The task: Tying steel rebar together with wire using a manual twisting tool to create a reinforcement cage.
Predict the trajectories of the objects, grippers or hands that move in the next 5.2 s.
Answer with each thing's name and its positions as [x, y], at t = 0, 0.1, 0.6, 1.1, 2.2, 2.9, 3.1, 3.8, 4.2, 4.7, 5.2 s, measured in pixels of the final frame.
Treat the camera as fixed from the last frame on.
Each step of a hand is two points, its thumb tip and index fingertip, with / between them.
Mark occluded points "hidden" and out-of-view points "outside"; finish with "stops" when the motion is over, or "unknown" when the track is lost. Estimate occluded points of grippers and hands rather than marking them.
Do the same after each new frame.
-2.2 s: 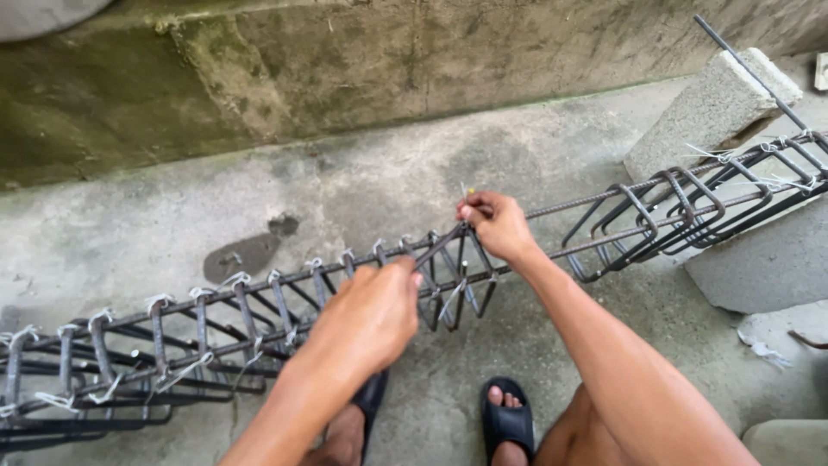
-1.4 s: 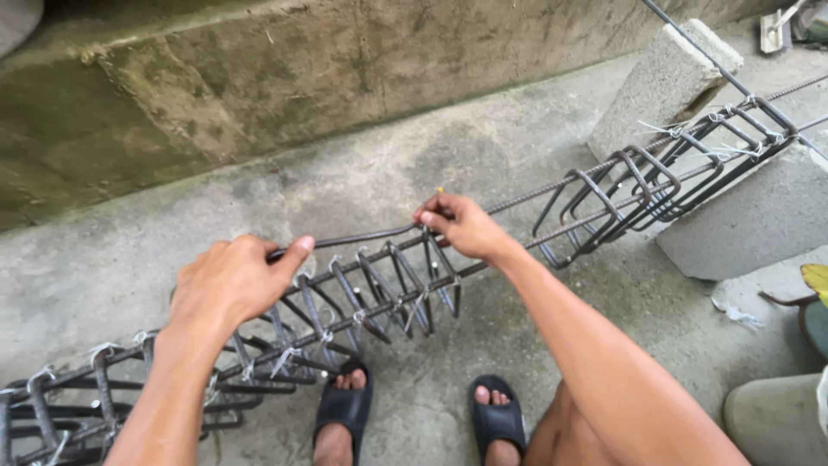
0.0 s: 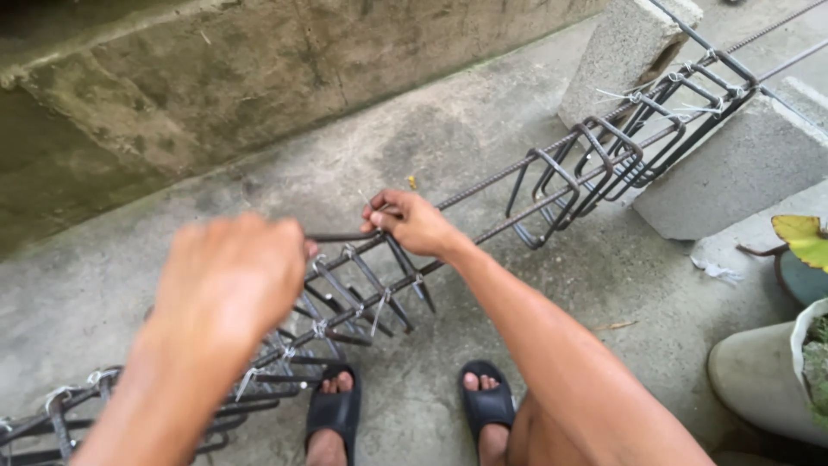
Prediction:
looped rebar twisting tool: [310, 238] [319, 266] [256, 255] [226, 225] [241, 203] [242, 193] [242, 199] [245, 251] [233, 236] [290, 278] [397, 307]
silver tie wire: [374, 217] [376, 220] [374, 215] [376, 221] [377, 232] [376, 233] [378, 234] [378, 238] [381, 235] stops
left hand: [306, 248]/[264, 271] [310, 280]/[282, 292] [219, 265]/[247, 253] [115, 220]/[183, 217] [93, 168]/[161, 166] [171, 168]/[174, 159] [156, 155]/[182, 164] [152, 198]/[181, 237] [162, 154]/[207, 189] [214, 222]/[233, 212] [398, 355]/[445, 282]
right hand: [377, 220]/[369, 216] [377, 220]/[371, 216] [372, 215]/[366, 214] [373, 219]/[366, 217] [387, 249]/[359, 222] [366, 258]/[363, 229] [367, 258]/[363, 232] [367, 258]/[369, 230] [369, 256]/[368, 224] [377, 251]/[374, 228] [377, 248]/[373, 233]

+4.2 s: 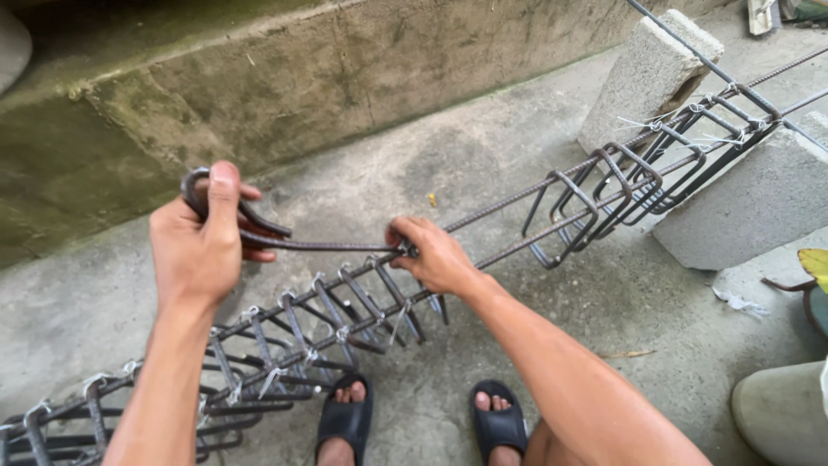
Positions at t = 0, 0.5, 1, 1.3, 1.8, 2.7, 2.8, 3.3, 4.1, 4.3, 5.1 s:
looped rebar twisting tool: [274, 242] [328, 282] [429, 312] [409, 311] [367, 236] [271, 181] [269, 183] [270, 179] [273, 174] [279, 172] [283, 172]
left hand: [221, 166]/[255, 198] [265, 228]/[282, 220] [429, 356]/[474, 291] [421, 366]/[436, 328] [408, 258]/[385, 233] [196, 158]/[198, 186] [193, 160]/[196, 190] [201, 154]/[205, 184] [213, 144]/[215, 180] [229, 144]/[224, 182] [234, 140]/[226, 180]
right hand: [393, 268]/[393, 238] [401, 264]/[399, 242] [401, 262]/[398, 247] [400, 266]/[400, 246] [398, 251]/[384, 221] [390, 267]/[392, 231] [391, 266]/[395, 231] [390, 240]/[394, 239] [380, 241]/[394, 243] [374, 241]/[392, 248] [391, 245]/[398, 234]

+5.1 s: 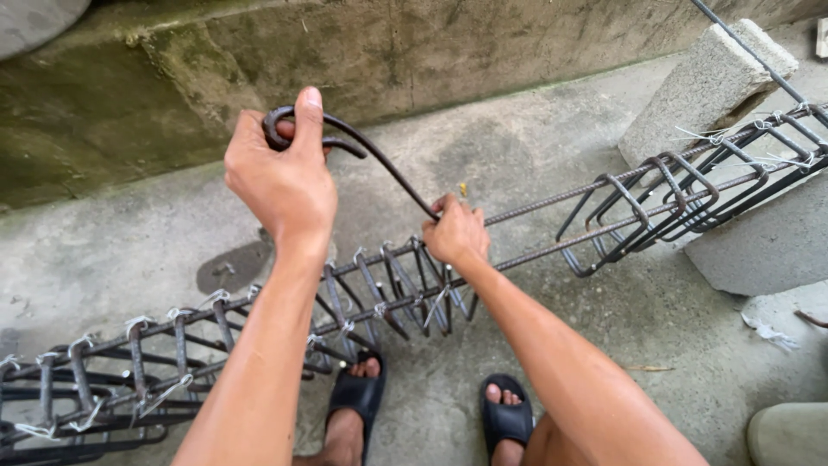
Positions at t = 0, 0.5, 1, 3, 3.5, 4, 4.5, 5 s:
looped rebar twisting tool: [352, 133] [346, 133] [335, 134] [604, 182] [619, 168] [547, 211] [634, 197] [556, 242]
left hand: [309, 94]/[296, 135] [282, 99]/[275, 122] [360, 138]/[307, 111] [561, 174]/[594, 167] [594, 181]/[591, 168] [533, 219]/[520, 214] [588, 240]/[609, 202] [529, 268]/[537, 242]
right hand: [430, 226]/[438, 215] [443, 223]/[440, 219] [416, 260]/[418, 244] unknown

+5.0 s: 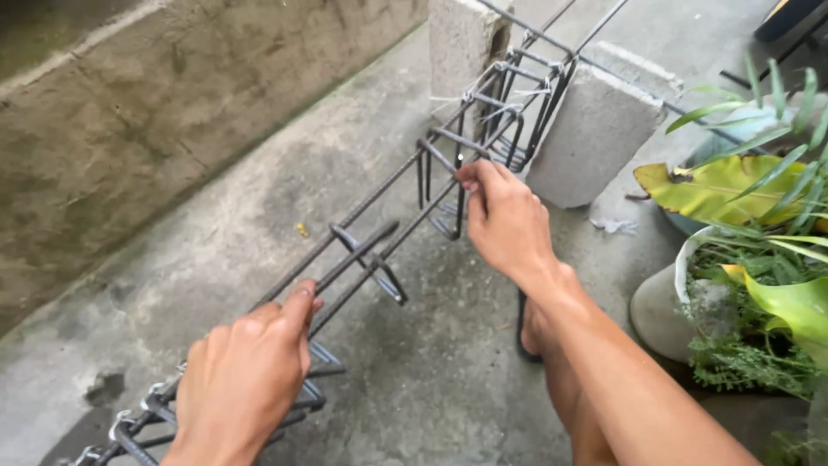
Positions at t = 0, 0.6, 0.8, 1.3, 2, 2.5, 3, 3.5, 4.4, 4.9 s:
looped rebar twisting tool: [323, 282] [278, 304] [257, 291] [244, 286] [253, 309] [227, 326] [235, 335] [206, 341] [191, 379] [160, 355]
rectangular steel stirrup: [370, 264] [370, 264] [370, 264] [370, 264] [331, 304] [325, 313] [297, 331] [308, 321] [311, 316] [292, 312]
left hand: [303, 325]/[306, 291] [256, 338]/[260, 315] [232, 336]/[232, 303] [219, 337]/[225, 304] [222, 339]/[242, 322] [200, 359]/[217, 341] [195, 376]/[210, 353] [172, 377]/[183, 351] [165, 410]/[175, 393] [126, 391]/[130, 371]
right hand: [474, 195]/[462, 183] [475, 221]/[466, 212] [478, 228]/[468, 221] [465, 240]/[456, 231] [430, 267]/[408, 232] [426, 264]/[409, 225] [427, 265]/[404, 223] [427, 265]/[405, 223] [431, 261]/[413, 223] [411, 257]/[396, 223]

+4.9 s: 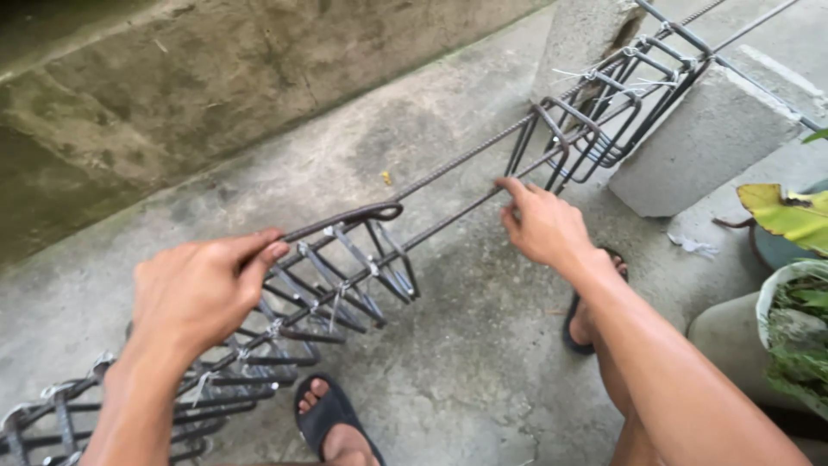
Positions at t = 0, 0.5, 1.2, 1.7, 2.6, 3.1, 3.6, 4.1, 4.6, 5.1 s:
looped rebar twisting tool: [295, 236] [364, 311] [327, 402] [228, 409] [320, 293] [339, 278] [346, 278] [352, 282] [329, 263] [351, 252]
silver tie wire: outside outside outside [459, 421] [251, 367] [322, 342] [307, 258] [337, 265] [403, 227] [432, 239]
left hand: [271, 253]/[269, 243] [329, 323]/[314, 305] [349, 393]/[296, 415] [257, 380]/[208, 413] [317, 312]/[336, 301] [357, 293]/[374, 312] [361, 293]/[367, 323] [365, 297]/[370, 323] [327, 290]/[338, 279] [350, 285]/[354, 269]
right hand: [504, 215]/[496, 182] [432, 265]/[456, 312] [525, 407]/[530, 401] [516, 319]/[521, 320] [383, 278]/[364, 288] [382, 275]/[389, 306] [375, 280]/[381, 290] [367, 306]/[392, 290] [430, 246]/[437, 240] [446, 259]/[457, 259]

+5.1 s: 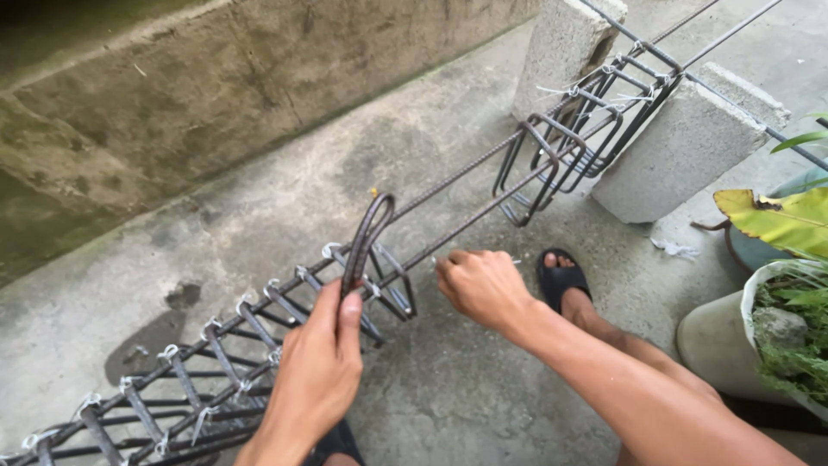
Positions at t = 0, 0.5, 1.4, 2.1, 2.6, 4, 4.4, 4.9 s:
looped rebar twisting tool: [352, 274] [391, 275] [377, 270] [392, 296] [371, 281] [406, 308] [404, 306] [394, 311]
left hand: [353, 308]/[355, 291] [380, 313]/[378, 282] [383, 306]/[375, 289] [381, 325]/[378, 302] [363, 315]/[361, 296] [403, 339]/[413, 369] [400, 335]/[409, 370] [397, 344]/[402, 368]
right hand: [443, 275]/[454, 274] [439, 279]/[448, 269] [439, 285]/[448, 280] [439, 290]/[449, 285] [438, 292]/[449, 287] [436, 289]/[447, 282] stops

